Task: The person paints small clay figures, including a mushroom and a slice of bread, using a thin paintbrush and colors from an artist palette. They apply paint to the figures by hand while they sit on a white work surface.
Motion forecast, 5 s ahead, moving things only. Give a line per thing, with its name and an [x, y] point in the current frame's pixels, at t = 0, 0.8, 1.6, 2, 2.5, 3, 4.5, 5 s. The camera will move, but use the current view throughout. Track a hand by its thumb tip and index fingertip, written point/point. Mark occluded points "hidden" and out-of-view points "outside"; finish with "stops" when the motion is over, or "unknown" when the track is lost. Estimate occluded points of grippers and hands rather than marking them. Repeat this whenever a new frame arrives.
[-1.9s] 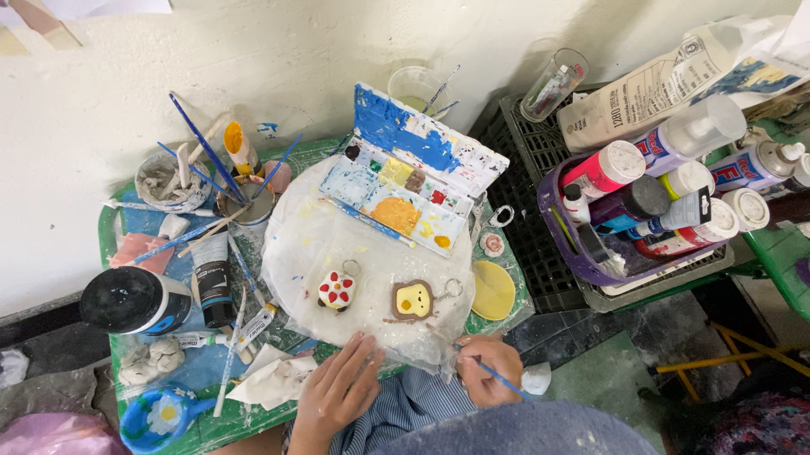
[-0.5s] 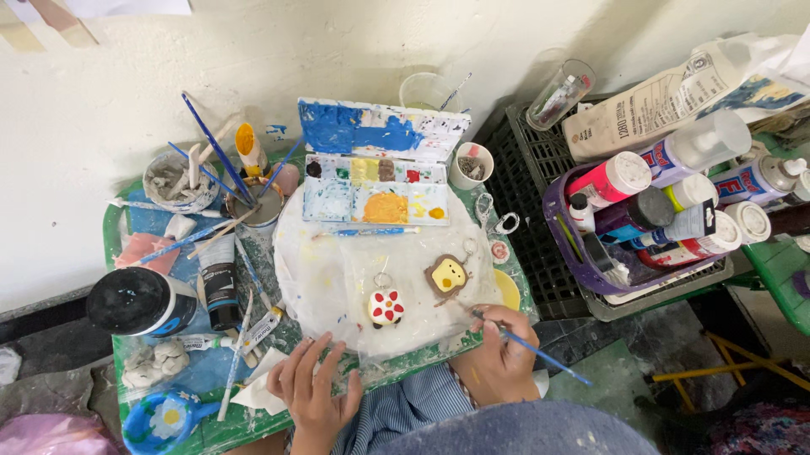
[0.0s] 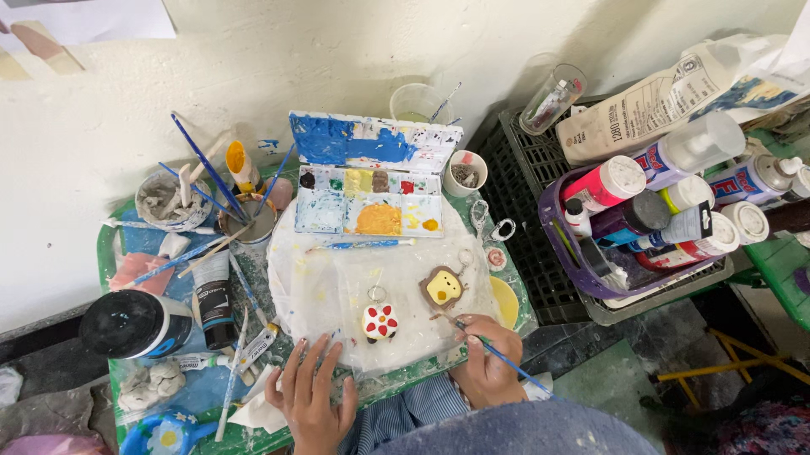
thin blue paintbrush: [496, 354] [491, 353] [547, 362] [543, 372] [518, 355] [528, 334] [502, 380] [506, 375]
red-spotted clay mushroom keychain: [380, 321] [380, 321] [371, 321] [333, 313] [325, 304] stops
clay bread slice keychain: [442, 288] [442, 288] [438, 297] [410, 333] [397, 337] stops
folding paint palette: [372, 181] [372, 181] [382, 181] [423, 203] [430, 215] stops
left hand: [344, 376]/[334, 349] [343, 375]/[335, 349] [332, 374]/[320, 340] [321, 381]/[290, 353] [349, 403]/[340, 403] [286, 414]/[289, 395] [328, 392]/[314, 366] [328, 392]/[316, 367]
right hand: [470, 331]/[472, 328] [457, 325]/[461, 320] [520, 339]/[516, 330] [506, 350]/[510, 343] [489, 349]/[485, 354] [496, 326]/[492, 323] [459, 367]/[451, 365] [465, 359]/[456, 359]

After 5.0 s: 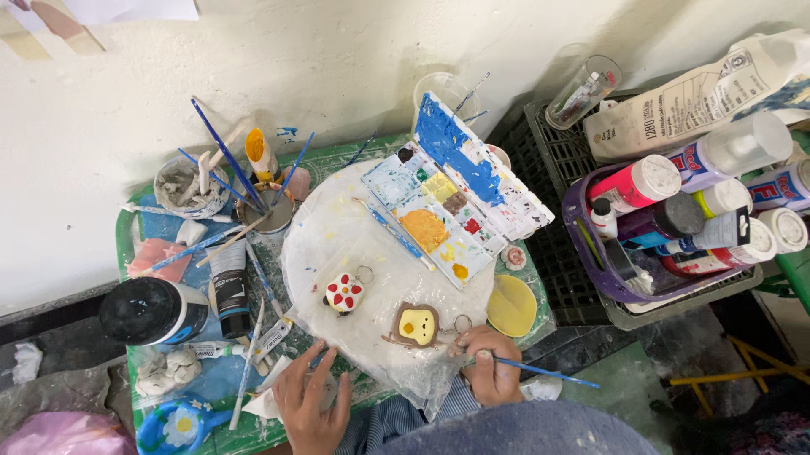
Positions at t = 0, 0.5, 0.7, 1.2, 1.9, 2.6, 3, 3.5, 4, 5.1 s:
thin blue paintbrush: [524, 368] [516, 349] [514, 350] [513, 358] [513, 359] [531, 321] [508, 323] [516, 299] [511, 260] [541, 199]
folding paint palette: [451, 197] [451, 197] [451, 197] [451, 197] [451, 197] [451, 197] [451, 197] [451, 197] [436, 214] [445, 177]
left hand: [344, 377]/[333, 352] [345, 375]/[332, 350] [345, 375]/[333, 350] [345, 375]/[332, 350] [346, 376]/[332, 351] [345, 377]/[332, 352] [341, 377]/[317, 344] [342, 377]/[317, 344] [341, 370]/[317, 338] [339, 368]/[314, 337]
right hand: [482, 350]/[472, 350] [479, 325]/[468, 326] [477, 326]/[467, 327] [470, 333]/[465, 333] [469, 331]/[465, 332] [492, 306]/[490, 303] [467, 313]/[463, 309] [482, 284]/[502, 268] [466, 260]/[499, 237] [570, 154]/[568, 159]

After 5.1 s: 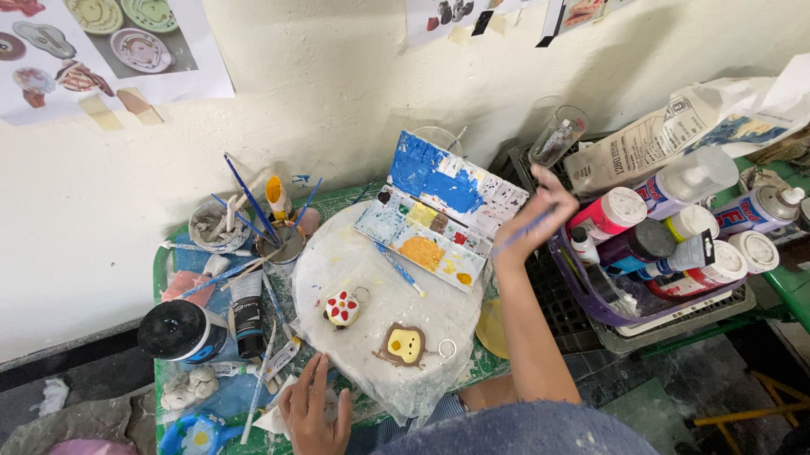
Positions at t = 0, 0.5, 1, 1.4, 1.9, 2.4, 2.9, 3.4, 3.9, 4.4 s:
thin blue paintbrush: [521, 231] [496, 206] [479, 208] [511, 258] [473, 296] [460, 293] [420, 273] [404, 275] stops
left hand: [343, 392]/[320, 361] [344, 399]/[328, 373] [344, 401]/[329, 373] [350, 396]/[339, 375] [365, 394]/[353, 366] stops
right hand: [543, 192]/[543, 196] [466, 213]/[468, 213] [460, 207]/[461, 210] [465, 267]/[466, 262] [439, 307]/[432, 317] [430, 308]/[425, 318] [406, 297]/[405, 307] [395, 296]/[400, 308] stops

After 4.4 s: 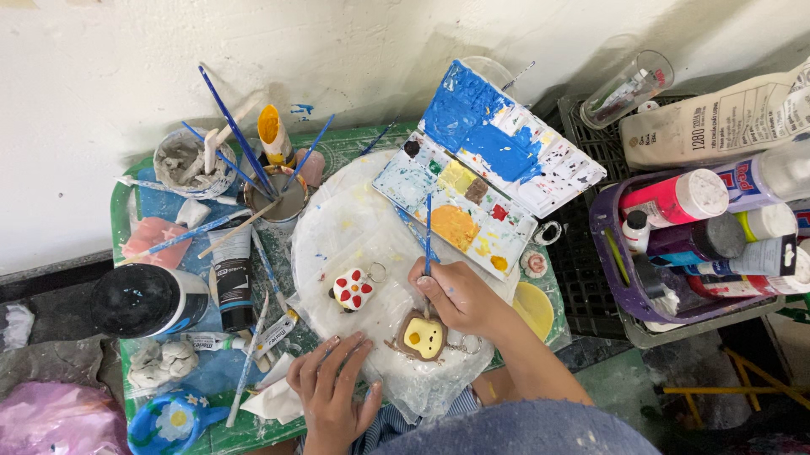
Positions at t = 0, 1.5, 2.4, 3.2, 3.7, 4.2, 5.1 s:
thin blue paintbrush: [428, 253] [441, 255] [482, 254] [525, 319] [527, 325] [487, 412] [502, 405]
right hand: [419, 278]/[419, 288] [427, 282]/[432, 293] [454, 275]/[447, 285] [485, 320]/[480, 321] [488, 330]/[481, 329] [466, 401]/[476, 393] [482, 388]/[485, 380]

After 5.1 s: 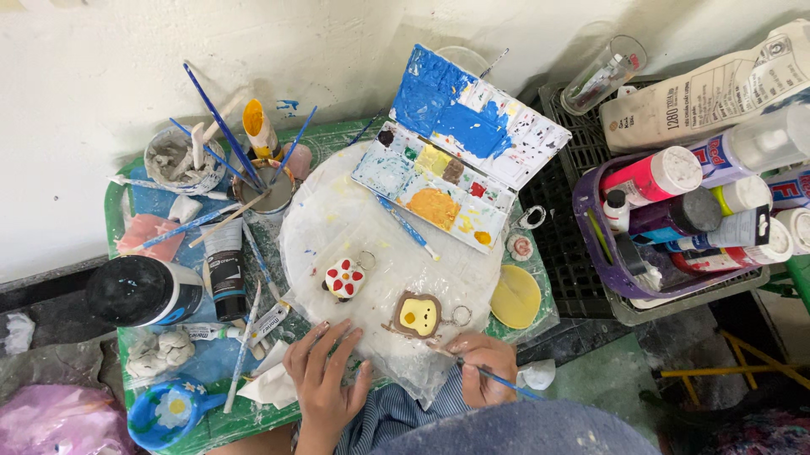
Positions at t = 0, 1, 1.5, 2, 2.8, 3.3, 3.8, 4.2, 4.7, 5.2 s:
thin blue paintbrush: [491, 375] [529, 372] [540, 364] [562, 368] [561, 332] [568, 298] [552, 267] [519, 239] [525, 252] [507, 238]
left hand: [366, 360]/[355, 336] [332, 404]/[326, 399] [304, 400]/[294, 412] [313, 392]/[325, 394] [308, 376]/[297, 390] [317, 321]/[302, 330] [291, 293]/[278, 295] [271, 317]/[259, 316] [286, 344]/[289, 354] [287, 338]/[288, 339]
right hand: [471, 360]/[473, 353] [490, 346]/[497, 339] [511, 340]/[508, 325] [544, 347]/[527, 325] [532, 325]/[525, 330] [527, 292]/[525, 291] [511, 252]/[506, 248] [482, 235]/[485, 232] [494, 246]/[490, 241] [489, 230]/[472, 232]

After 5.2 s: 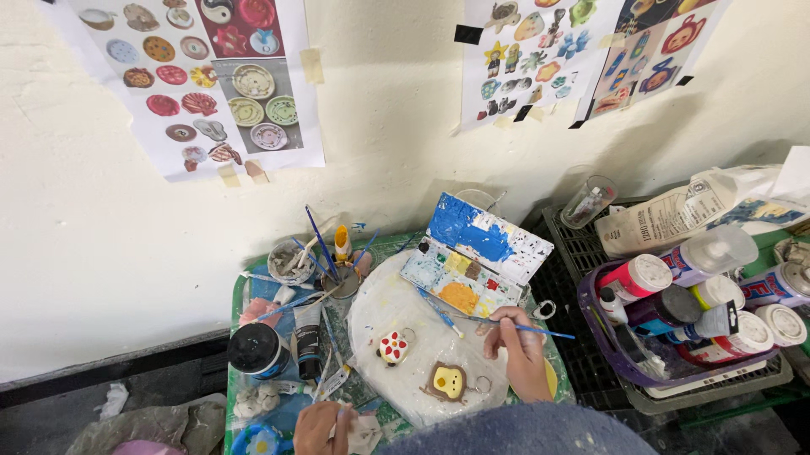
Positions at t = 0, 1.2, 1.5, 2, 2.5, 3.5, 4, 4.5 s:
thin blue paintbrush: [521, 329] [537, 339] [537, 339] [484, 366] [450, 336] [369, 257] [359, 260] [358, 257]
red-spotted clay mushroom keychain: [392, 346] [377, 342] [374, 341] [382, 344] [406, 364] [313, 414] [319, 407] [324, 407]
left hand: [346, 406]/[347, 406] [380, 346]/[360, 316] [358, 333]/[368, 317] [360, 335]/[383, 322] [392, 357]/[406, 341] [303, 416]/[294, 391] [311, 409]/[300, 385] [314, 410]/[304, 387]
right hand: [507, 322]/[494, 323] [531, 331]/[521, 334] [532, 334]/[521, 334] [456, 357]/[462, 345] [417, 367]/[433, 336] [363, 258]/[368, 257] [348, 268]/[363, 258] [365, 239]/[368, 243]

